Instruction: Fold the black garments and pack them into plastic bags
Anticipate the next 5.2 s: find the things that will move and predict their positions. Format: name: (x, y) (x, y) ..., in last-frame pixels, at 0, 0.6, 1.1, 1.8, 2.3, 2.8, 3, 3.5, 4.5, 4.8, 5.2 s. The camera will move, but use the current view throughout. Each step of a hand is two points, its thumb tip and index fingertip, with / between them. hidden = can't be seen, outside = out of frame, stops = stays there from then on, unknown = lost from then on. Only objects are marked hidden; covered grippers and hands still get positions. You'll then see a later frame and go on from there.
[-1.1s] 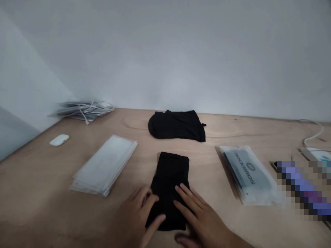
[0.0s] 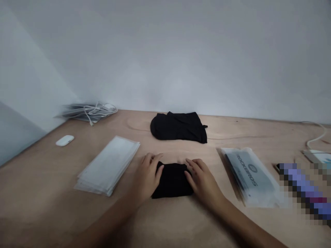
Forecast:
black fabric garment: (173, 180) (171, 180) (176, 181) (190, 173) (184, 173) (179, 171) (178, 172) (177, 174) hidden hidden hidden
frosted plastic zip bag: (110, 165) (110, 165) (109, 164) (157, 172) (158, 172) (158, 175) (158, 176) (157, 177) (156, 178) (156, 178) (168, 197)
left hand: (162, 166)/(166, 158) (149, 167)/(153, 155) (121, 164)/(124, 161) (164, 175)/(177, 172) (169, 170)/(173, 170) (170, 173)/(177, 171) (168, 174)/(176, 172) (170, 174)/(177, 172) (171, 200)/(177, 177) (162, 199)/(172, 180) (179, 233)/(186, 216)
right hand: (187, 175)/(182, 163) (173, 200)/(175, 179) (175, 207)/(168, 180) (192, 192)/(179, 172) (188, 189)/(174, 172) (174, 188)/(165, 170) (180, 192)/(169, 172) (188, 188)/(179, 170) (177, 187)/(171, 183) (175, 208)/(175, 211) (191, 168)/(188, 172)

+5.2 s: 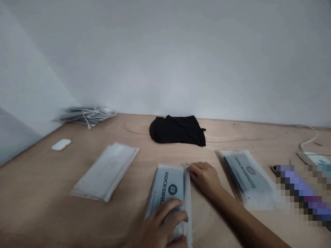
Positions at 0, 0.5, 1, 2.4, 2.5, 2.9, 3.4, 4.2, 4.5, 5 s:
black fabric garment: (177, 130) (177, 130) (177, 130) (178, 129) (178, 129) (178, 130) (178, 168) (174, 194) (174, 192) (177, 192)
frosted plastic zip bag: (169, 201) (171, 196) (252, 179) stops
left hand: (180, 239)/(187, 221) (190, 202)/(187, 175) (175, 181)/(172, 165) (158, 141)/(160, 141) (160, 143)/(161, 140) (155, 138)/(156, 141) (150, 195)/(156, 191) (159, 214)/(166, 190) (140, 233)/(150, 234) (148, 171)/(151, 174)
right hand: (191, 171)/(188, 175) (188, 179)/(189, 184) (258, 159)/(257, 161) (202, 142)/(199, 143) (203, 140)/(199, 141) (208, 141)/(204, 142) (220, 198)/(208, 187) (206, 220)/(197, 197) (227, 228)/(224, 228) (217, 177)/(212, 176)

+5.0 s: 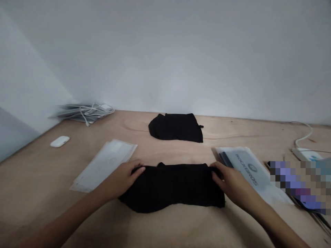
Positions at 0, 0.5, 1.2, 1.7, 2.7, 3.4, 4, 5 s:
black fabric garment: (173, 187) (173, 181) (171, 183) (169, 183) (181, 180) (173, 193) (178, 182) (185, 173)
frosted plastic zip bag: (105, 165) (105, 165) (105, 165) (105, 165) (105, 165) (105, 165) (105, 165) (112, 164)
left hand: (146, 168)/(148, 170) (169, 184)/(171, 168) (154, 185)/(152, 166) (142, 179)/(141, 178) (174, 175)/(178, 174) (159, 234)/(166, 207) (162, 182)/(166, 170) (132, 163)/(136, 156)
right hand: (212, 173)/(208, 171) (186, 181)/(180, 169) (188, 177)/(187, 162) (188, 175)/(186, 161) (188, 178)/(183, 163) (184, 227)/(171, 212) (191, 181)/(187, 170) (175, 187)/(171, 170)

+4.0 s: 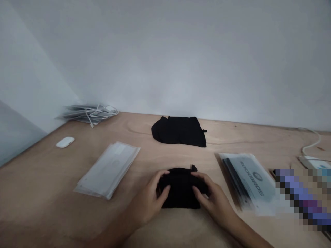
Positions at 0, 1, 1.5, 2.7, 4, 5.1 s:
black fabric garment: (181, 188) (188, 180) (189, 175) (184, 178) (176, 181) (174, 187)
frosted plastic zip bag: (109, 169) (116, 168) (157, 177) (157, 178) (156, 187) (155, 187)
left hand: (165, 187)/(169, 175) (135, 166)/(138, 159) (168, 178)/(179, 175) (168, 173)/(174, 174) (171, 178)/(177, 180) (169, 179)/(172, 185)
right hand: (194, 188)/(190, 176) (177, 192)/(173, 175) (191, 192)/(178, 174) (187, 193)/(172, 177) (177, 181)/(172, 165) (179, 198)/(167, 182)

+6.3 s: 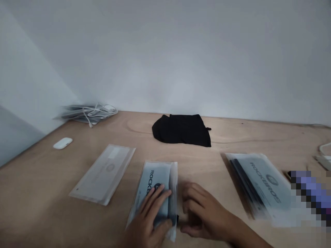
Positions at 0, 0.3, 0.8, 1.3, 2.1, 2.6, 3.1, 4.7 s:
black fabric garment: (182, 130) (182, 130) (182, 130) (182, 130) (182, 130) (182, 130) (182, 130) (181, 198)
frosted plastic zip bag: (155, 196) (157, 189) (160, 193) (163, 197) (177, 199) (283, 183) (267, 186) (273, 186)
left hand: (163, 222)/(173, 203) (162, 211)/(169, 189) (168, 217)/(173, 193) (174, 231)/(179, 215) (188, 201)/(189, 175) (172, 179)/(170, 164) (172, 179)/(170, 166) (148, 180)/(154, 182)
right hand: (181, 229)/(182, 214) (183, 213)/(181, 210) (180, 223)/(179, 215) (186, 199)/(184, 201) (190, 179)/(191, 185) (292, 162)/(285, 163) (243, 171)/(241, 158) (229, 180)/(230, 187)

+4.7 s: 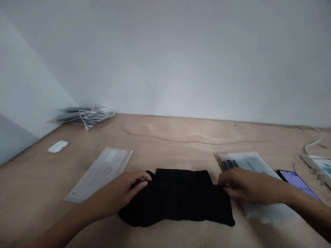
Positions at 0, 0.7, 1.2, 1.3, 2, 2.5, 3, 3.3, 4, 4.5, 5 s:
black fabric garment: (177, 198) (171, 190) (170, 191) (170, 191) (173, 192) (185, 192) (172, 205) (175, 202) (174, 182) stops
left hand: (146, 182)/(152, 184) (153, 195)/(157, 175) (146, 189)/(144, 188) (146, 187)/(145, 185) (154, 186)/(156, 176) (162, 184)/(169, 181) (160, 236)/(159, 220) (157, 226)/(172, 215) (163, 179)/(162, 168) (172, 189)/(175, 171) (126, 172)/(122, 164)
right hand: (222, 180)/(224, 186) (188, 191)/(185, 173) (189, 190)/(186, 173) (189, 190)/(186, 173) (183, 178)/(181, 162) (178, 223)/(172, 205) (190, 240)/(175, 219) (198, 237)/(179, 215) (187, 178)/(183, 169) (182, 189)/(174, 176) (173, 211)/(169, 183)

